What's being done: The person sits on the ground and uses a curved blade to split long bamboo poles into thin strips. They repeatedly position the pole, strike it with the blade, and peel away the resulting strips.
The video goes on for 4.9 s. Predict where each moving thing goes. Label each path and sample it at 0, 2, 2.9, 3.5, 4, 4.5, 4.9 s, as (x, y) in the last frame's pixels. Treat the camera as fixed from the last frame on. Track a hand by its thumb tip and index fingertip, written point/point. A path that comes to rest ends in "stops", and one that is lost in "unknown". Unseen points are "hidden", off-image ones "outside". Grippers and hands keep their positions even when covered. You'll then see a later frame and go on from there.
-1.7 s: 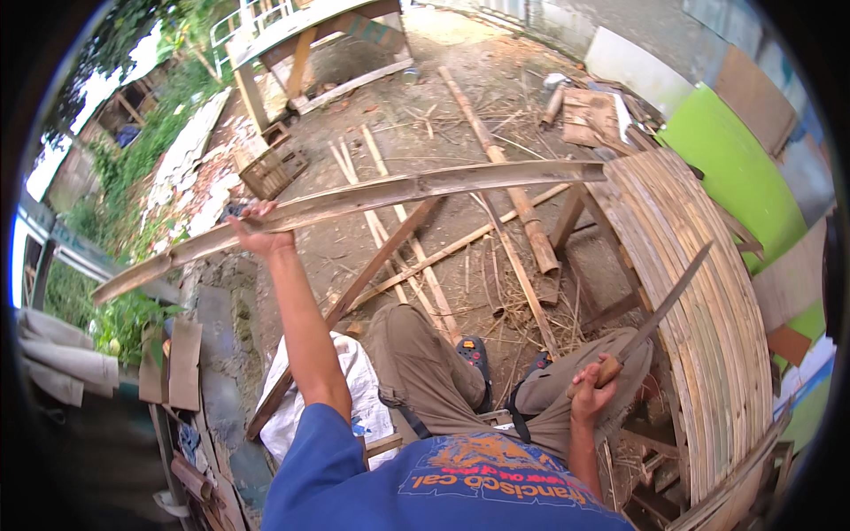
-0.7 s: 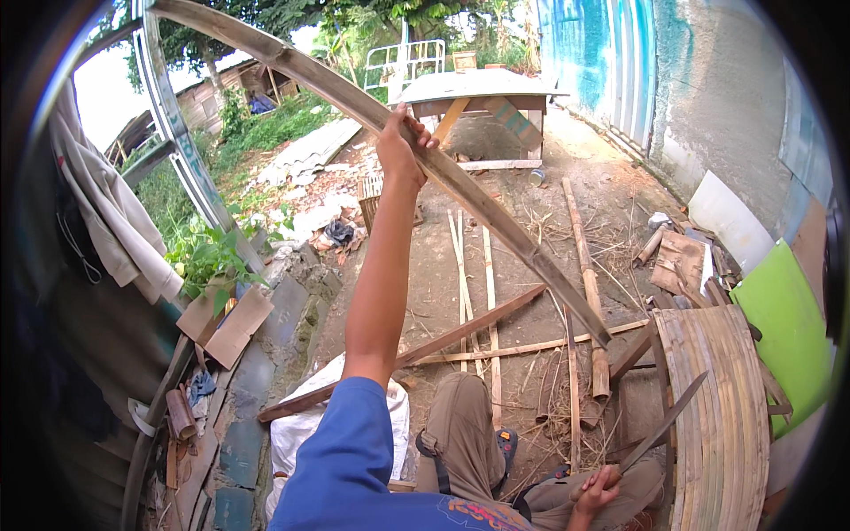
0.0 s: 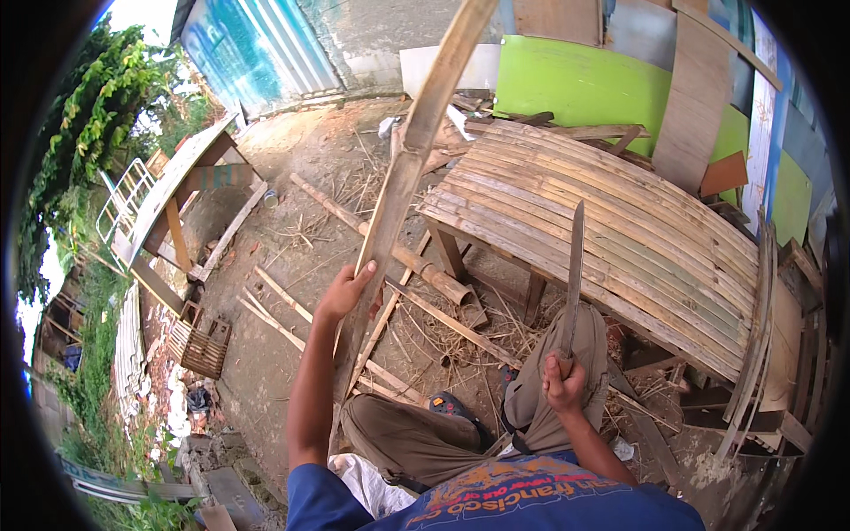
long split bamboo pole: (394, 206) (402, 270) (206, 321) (189, 397) (200, 361) (212, 326) (212, 323)
machete with wooden handle: (574, 285) (513, 207) (431, 305) (379, 346) (307, 280) (335, 260) (338, 241)
left hand: (375, 259)/(378, 286) (259, 297)/(293, 276) (78, 421)/(94, 394) (115, 410)/(149, 392) (127, 351)/(168, 341) (139, 302)/(179, 303) (147, 297)/(189, 301)
right hand: (550, 359)/(548, 360) (542, 268)/(566, 249) (457, 364)/(470, 360) (414, 395)/(427, 387) (339, 384)/(350, 373) (361, 366)/(373, 359) (364, 365)/(376, 360)

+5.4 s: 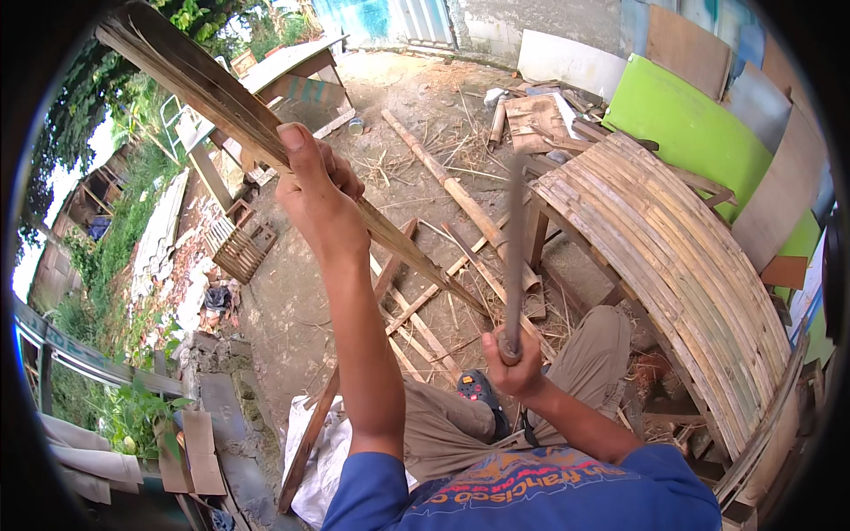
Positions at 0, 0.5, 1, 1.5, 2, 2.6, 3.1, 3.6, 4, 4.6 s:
long split bamboo pole: (352, 206) (347, 204) (318, 223) (332, 248) (320, 258) (333, 254) (339, 247) (347, 242) (318, 224) (276, 147)
machete with wooden handle: (514, 259) (557, 234) (437, 264) (441, 294) (395, 294) (454, 321) (467, 323) (488, 338) (464, 321) (498, 300)
left hand: (279, 127)/(323, 167) (265, 130)/(315, 156) (207, 174)/(271, 184) (198, 204)/(266, 206) (185, 217)/(245, 221) (184, 197)/(242, 201) (193, 175)/(242, 191) (197, 167)/(245, 181) (188, 186)/(242, 175) (248, 130)/(263, 134)
right hand: (485, 346)/(494, 344) (497, 340)/(504, 349) (455, 348)/(465, 351) (447, 342)/(454, 345) (442, 347)/(448, 347) (475, 355)/(480, 354) (481, 360)/(487, 361) (489, 367)/(493, 370) (469, 350)/(477, 352) (502, 339)/(509, 346)

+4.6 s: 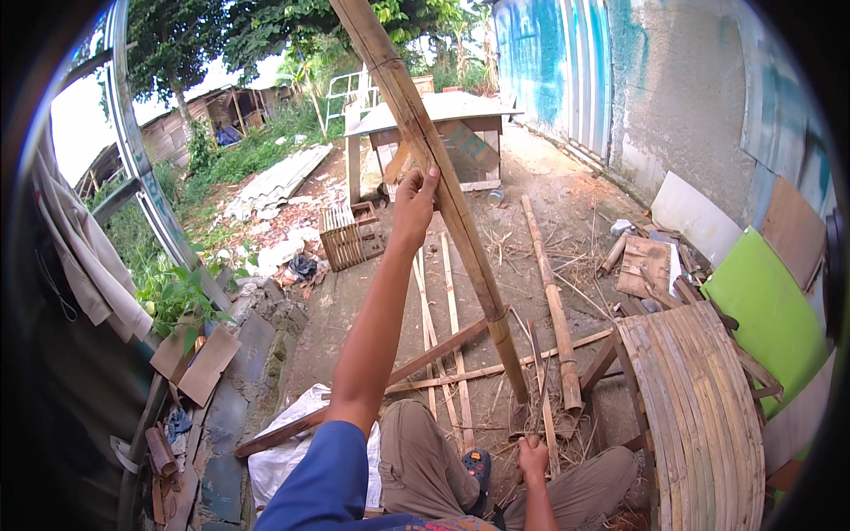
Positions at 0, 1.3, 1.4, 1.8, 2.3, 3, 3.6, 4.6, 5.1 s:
long split bamboo pole: (445, 192) (519, 140) (540, 115) (548, 71) outside outside outside (471, 10) (471, 18)
machete with wooden handle: (538, 405) (577, 80) (587, 36) outside outside hidden hidden outside outside
left hand: (432, 167)/(439, 176) (507, 147)/(538, 179) (517, 155)/(547, 190) (522, 174)/(527, 207) outside outside outside outside outside
right hand: (522, 438)/(524, 447) (570, 109)/(582, 134) (567, 60)/(578, 86) (538, 4)/(559, 23) outside/(572, 16) unknown

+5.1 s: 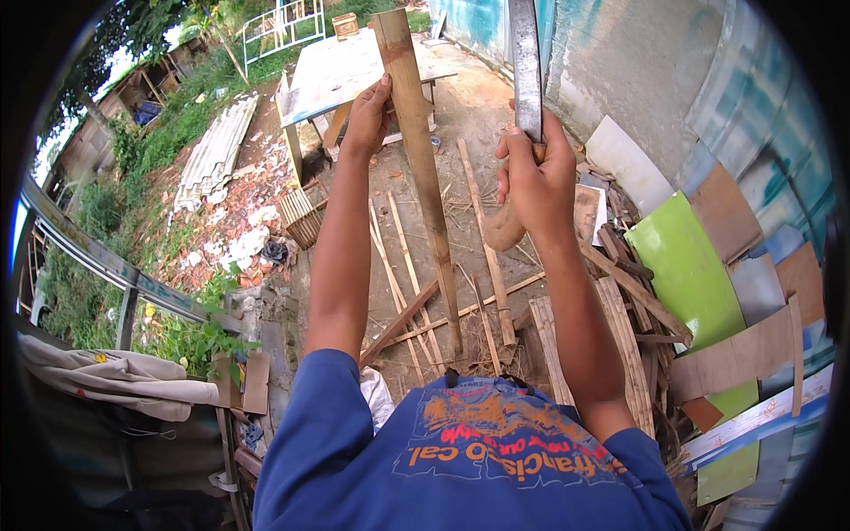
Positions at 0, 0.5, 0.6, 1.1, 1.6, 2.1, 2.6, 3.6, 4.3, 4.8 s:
long split bamboo pole: (425, 186) (439, 182) (448, 186) (455, 188) (461, 188) (465, 188) (473, 185) (496, 150) (511, 141) (513, 141)
machete with wooden handle: (527, 100) (466, 25) (460, 11) (452, 2) outside (472, 1) (487, 4) (508, 3) (514, 9) (517, 8)
left hand: (387, 75)/(406, 81) (411, 105)/(418, 114) (424, 109)/(429, 116) (436, 117)/(439, 124) (444, 119)/(446, 125) (445, 119)/(447, 125) (461, 125)/(457, 136) unknown
right hand: (513, 131)/(509, 116) (471, 85)/(474, 57) (463, 67)/(466, 36) (458, 53)/(470, 19) (472, 52)/(473, 23) (477, 49)/(477, 18) (506, 59)/(512, 46) (555, 64)/(556, 63) (562, 60)/(566, 58) (559, 58)/(561, 58)

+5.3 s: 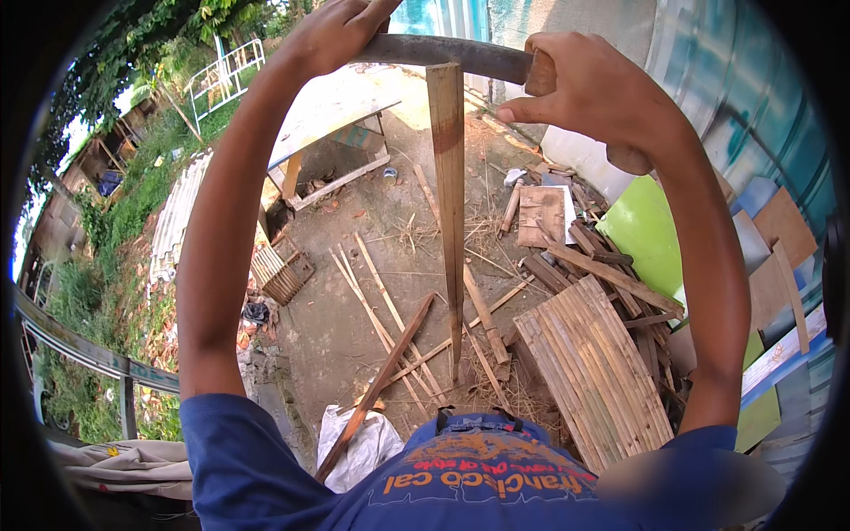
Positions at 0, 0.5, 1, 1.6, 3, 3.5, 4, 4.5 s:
long split bamboo pole: (452, 219) (417, 231) (393, 240) (410, 213) (441, 329) (444, 338) (427, 370) (430, 370)
machete with wooden handle: (458, 54) (421, 152) (396, 226) (419, 165) (427, 291) (435, 327) (429, 341) (440, 353)

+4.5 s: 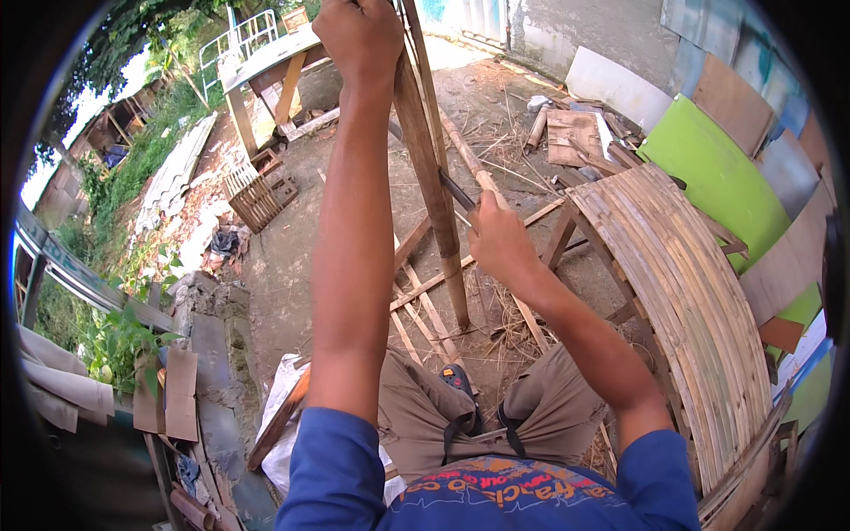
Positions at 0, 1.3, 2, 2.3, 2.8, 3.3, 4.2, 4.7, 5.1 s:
long split bamboo pole: (425, 166) (447, 177) (448, 191) (469, 196) (485, 181) (421, 192) (430, 193) (422, 194) (446, 190)
machete with wooden handle: (449, 183) (457, 215) (473, 241) (487, 178) (486, 209) (435, 237) (458, 257) (454, 282) (454, 293)
left hand: outside/(370, 0) outside outside/(403, 10) (341, 122)/(360, 129) (353, 198)/(367, 199) (392, 105)/(409, 132) (406, 96)/(416, 123) (400, 85)/(408, 125) (419, 75)/(421, 109)
right hand: (472, 226)/(483, 209) (476, 276)/(480, 246) (460, 265)/(476, 265) (482, 222)/(499, 241) (482, 253)/(495, 264) (436, 280)/(446, 289) (455, 283)/(465, 292) (454, 321)/(462, 330) (458, 324)/(464, 331)

